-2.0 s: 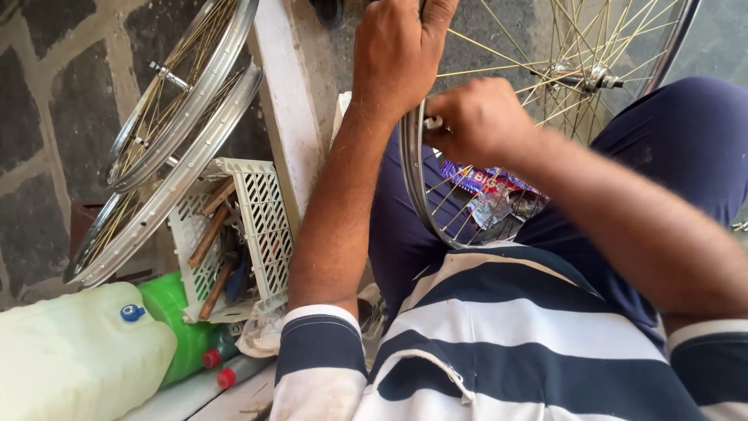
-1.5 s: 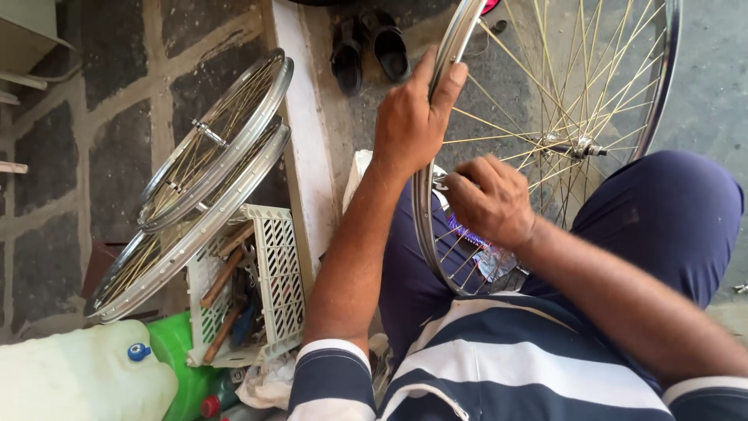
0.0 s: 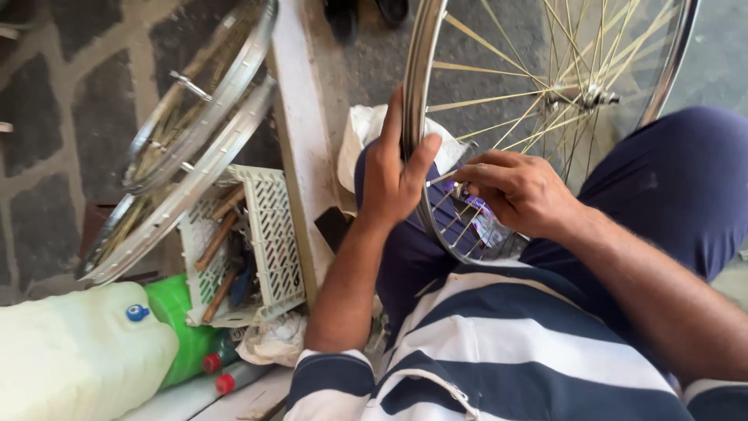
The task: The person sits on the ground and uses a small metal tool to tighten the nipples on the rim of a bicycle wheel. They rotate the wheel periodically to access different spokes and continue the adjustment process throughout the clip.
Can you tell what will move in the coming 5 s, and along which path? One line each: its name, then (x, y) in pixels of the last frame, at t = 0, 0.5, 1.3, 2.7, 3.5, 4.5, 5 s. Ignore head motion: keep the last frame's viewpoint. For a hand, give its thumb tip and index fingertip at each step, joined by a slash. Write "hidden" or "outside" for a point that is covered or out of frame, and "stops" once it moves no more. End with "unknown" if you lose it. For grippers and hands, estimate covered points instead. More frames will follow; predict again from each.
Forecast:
silver bicycle wheel with gold spokes: (554, 91) (555, 94) (544, 94) (572, 92) (581, 95) (571, 97) (577, 93)
small round metal spoke wrench: (463, 184) (440, 153) (430, 150) (445, 153) (456, 156) (450, 159) (475, 153)
left hand: (432, 138)/(398, 87) (438, 96)/(408, 41) (438, 98)/(402, 43) (452, 97)/(420, 43) (458, 96)/(424, 45) (454, 96)/(421, 45) (456, 178)/(412, 125)
right hand: (473, 189)/(457, 174) (441, 157)/(444, 144) (434, 169)/(439, 157) (441, 171)/(450, 154) (447, 182)/(444, 153) (440, 181)/(437, 141) (479, 158)/(474, 138)

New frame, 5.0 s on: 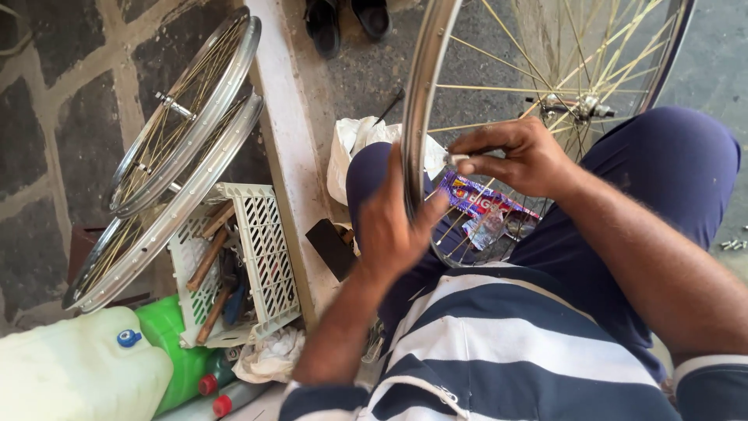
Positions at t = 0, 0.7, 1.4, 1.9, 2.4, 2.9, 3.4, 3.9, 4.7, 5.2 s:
silver bicycle wheel with gold spokes: (552, 102) (529, 100) (514, 101) (511, 101) (526, 90) (544, 88) (540, 88) (543, 93) (553, 71) (550, 74)
small round metal spoke wrench: (458, 161) (413, 150) (421, 155) (419, 162) (421, 152) (426, 154) (426, 156) (428, 152) (440, 155) (433, 160)
left hand: (440, 188)/(395, 138) (412, 103)/(392, 66) (426, 67)/(408, 70) (427, 65)/(402, 62) (427, 56)/(395, 26) (445, 58)/(419, 40) (445, 55)/(410, 30) (443, 62)/(406, 34) (457, 68)/(419, 33) (451, 65)/(415, 39)
right hand: (462, 166)/(456, 147) (413, 150)/(404, 132) (425, 164)/(406, 134) (424, 159)/(422, 145) (408, 150)/(410, 135) (433, 172)/(418, 149) (434, 170)/(431, 151) (427, 180)/(411, 142) (440, 182)/(425, 156) (440, 175)/(432, 154)

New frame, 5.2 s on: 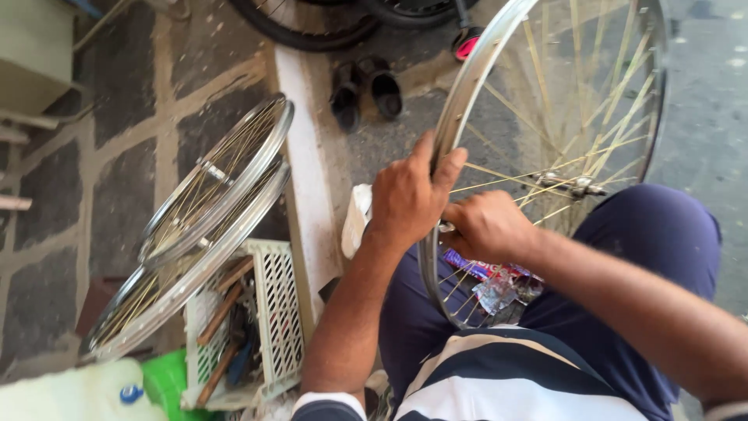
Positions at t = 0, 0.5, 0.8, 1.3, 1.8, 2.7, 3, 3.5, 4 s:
silver bicycle wheel with gold spokes: (545, 161) (531, 173) (545, 175) (553, 176) (533, 182) (528, 180) (534, 165) (533, 168) (534, 178)
small round metal spoke wrench: (446, 227) (452, 227) (454, 224) (474, 205) (439, 227) stops
left hand: (463, 152)/(432, 130) (467, 157)/(437, 127) (461, 160)/(437, 129) (457, 231)/(420, 186) (440, 186)/(411, 143) (438, 179)/(415, 143) (419, 172)/(416, 146) stops
right hand: (453, 240)/(446, 221) (455, 240)/(443, 225) (452, 234)/(443, 209) (476, 222)/(478, 202) (444, 251)/(443, 232) (439, 238)/(438, 222) (438, 251)/(431, 224) (440, 251)/(443, 232) (435, 231)/(428, 216)

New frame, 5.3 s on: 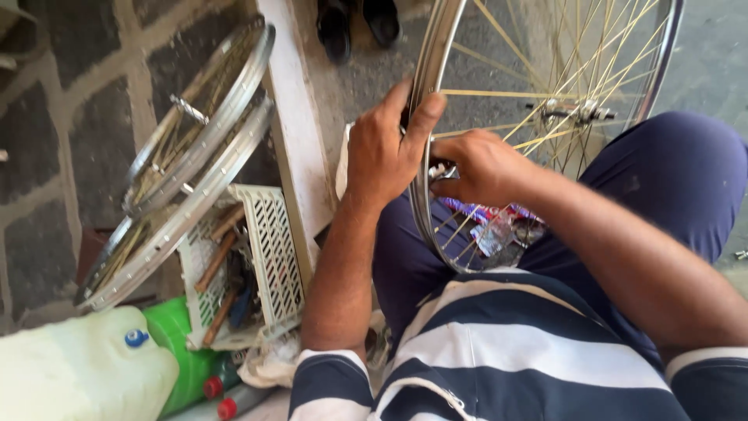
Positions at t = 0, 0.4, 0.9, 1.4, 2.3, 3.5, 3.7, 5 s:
silver bicycle wheel with gold spokes: (549, 108) (556, 101) (556, 100) (556, 89) (561, 90) (568, 108) (556, 108) (559, 109)
small round metal spoke wrench: (441, 171) (439, 172) (439, 169) (454, 165) (456, 88) (474, 97) (506, 122) (444, 157)
left hand: (441, 99)/(427, 89) (437, 95)/(430, 89) (436, 92)/(433, 90) (417, 97)/(419, 79) (423, 99)/(424, 89) (452, 189)/(426, 139) (456, 233)/(404, 171) (444, 115)/(432, 108)
right hand: (440, 195)/(433, 167) (440, 182)/(443, 168) (438, 167)/(429, 159) (458, 175)/(451, 157) (448, 112)/(446, 83) (472, 112)/(479, 72) (492, 101)/(497, 94) (448, 172)/(430, 153)

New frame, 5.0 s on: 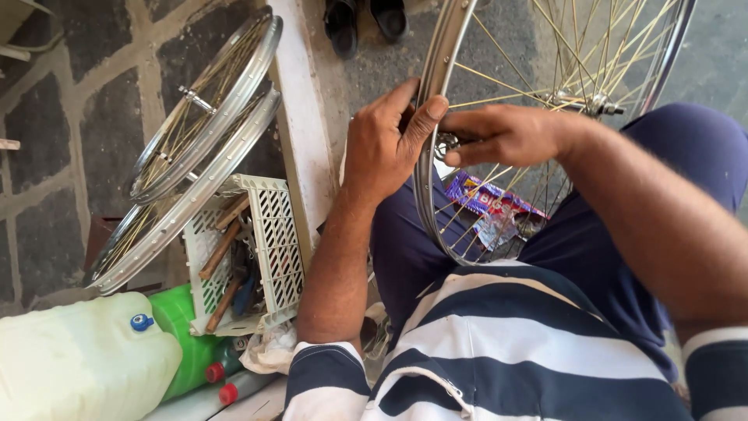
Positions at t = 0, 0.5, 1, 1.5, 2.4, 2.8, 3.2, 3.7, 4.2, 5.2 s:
silver bicycle wheel with gold spokes: (557, 98) (555, 92) (555, 81) (555, 81) (569, 80) (575, 70) (583, 72) (576, 87) (574, 92) (567, 89)
left hand: (444, 103)/(434, 97) (445, 100)/(429, 89) (448, 99)/(430, 96) (451, 96)/(423, 107) (449, 98)/(432, 102) (452, 111)/(433, 106) (455, 104)/(430, 110) (457, 106)/(432, 112) (453, 108)/(435, 114) (431, 122)/(414, 74)
right hand: (449, 161)/(432, 144) (437, 141)/(448, 142) (448, 163)/(438, 152) (448, 160)/(453, 148) (450, 170)/(454, 149) (455, 177)/(455, 159) (446, 178)/(454, 156) (459, 181)/(472, 168) (447, 172)/(453, 143) (443, 165)/(442, 144)

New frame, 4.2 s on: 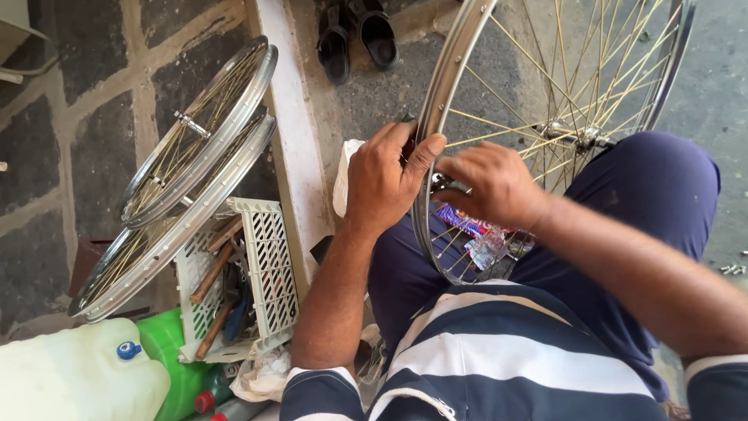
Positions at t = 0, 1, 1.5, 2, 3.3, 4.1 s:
silver bicycle wheel with gold spokes: (554, 126) (547, 123) (533, 134) (546, 124) (543, 126) (539, 127)
left hand: (441, 141)/(424, 144) (421, 153)/(403, 107) (430, 159)/(410, 111) (439, 157)/(413, 110) (433, 151)/(411, 110) (430, 152)/(407, 113)

